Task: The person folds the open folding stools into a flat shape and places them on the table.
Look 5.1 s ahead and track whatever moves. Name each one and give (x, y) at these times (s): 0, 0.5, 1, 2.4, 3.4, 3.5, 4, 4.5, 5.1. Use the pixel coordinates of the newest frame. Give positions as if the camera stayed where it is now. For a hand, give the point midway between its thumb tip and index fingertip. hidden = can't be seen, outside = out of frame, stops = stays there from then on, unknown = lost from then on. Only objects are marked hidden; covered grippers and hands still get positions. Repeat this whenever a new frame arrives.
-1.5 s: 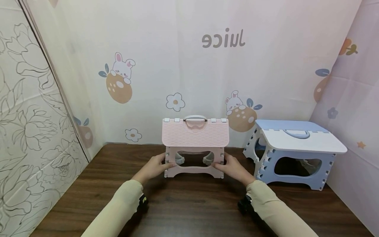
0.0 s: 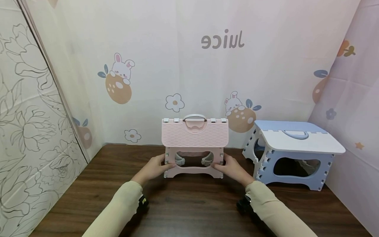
left hand: (180, 162) (178, 158) (175, 155) (173, 147) stops
right hand: (219, 160) (220, 158) (224, 150) (228, 145) stops

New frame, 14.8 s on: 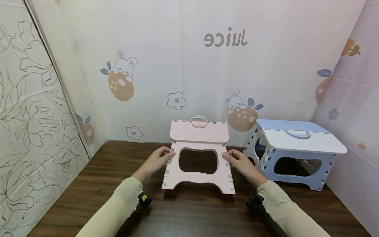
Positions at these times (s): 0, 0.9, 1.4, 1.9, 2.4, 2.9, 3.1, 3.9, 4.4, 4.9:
pink folding stool: (199, 148) (198, 151) (198, 152) (198, 153) (197, 154) (196, 154) (195, 154) (190, 153) (182, 154) (173, 154)
left hand: (179, 154) (179, 156) (179, 156) (178, 157) (178, 158) (177, 160) (177, 160) (172, 160) (163, 159) (153, 161)
right hand: (230, 158) (228, 160) (229, 161) (229, 161) (228, 162) (227, 163) (226, 164) (221, 164) (213, 165) (203, 168)

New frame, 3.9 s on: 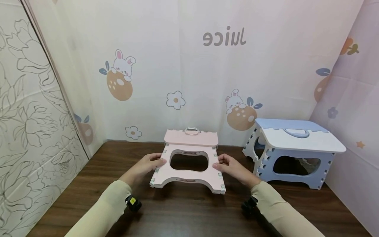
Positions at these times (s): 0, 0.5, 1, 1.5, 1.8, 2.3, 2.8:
pink folding stool: (189, 153) (182, 154) (172, 154) (165, 155) (159, 156) (151, 156) (147, 157)
left hand: (171, 160) (162, 159) (153, 161) (145, 162) (140, 164) (130, 164) (126, 164)
right hand: (221, 164) (212, 165) (202, 167) (195, 168) (189, 169) (181, 168) (177, 170)

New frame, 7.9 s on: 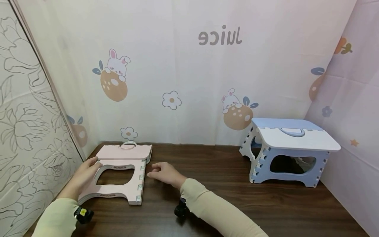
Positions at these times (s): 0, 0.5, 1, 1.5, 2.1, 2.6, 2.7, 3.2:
left hand: (102, 160) (118, 155) (132, 153) (147, 156) (165, 158) (172, 158) (174, 158) (180, 157)
right hand: (154, 171) (163, 171) (175, 169) (191, 165) (201, 161) (207, 160) (209, 160) (213, 156)

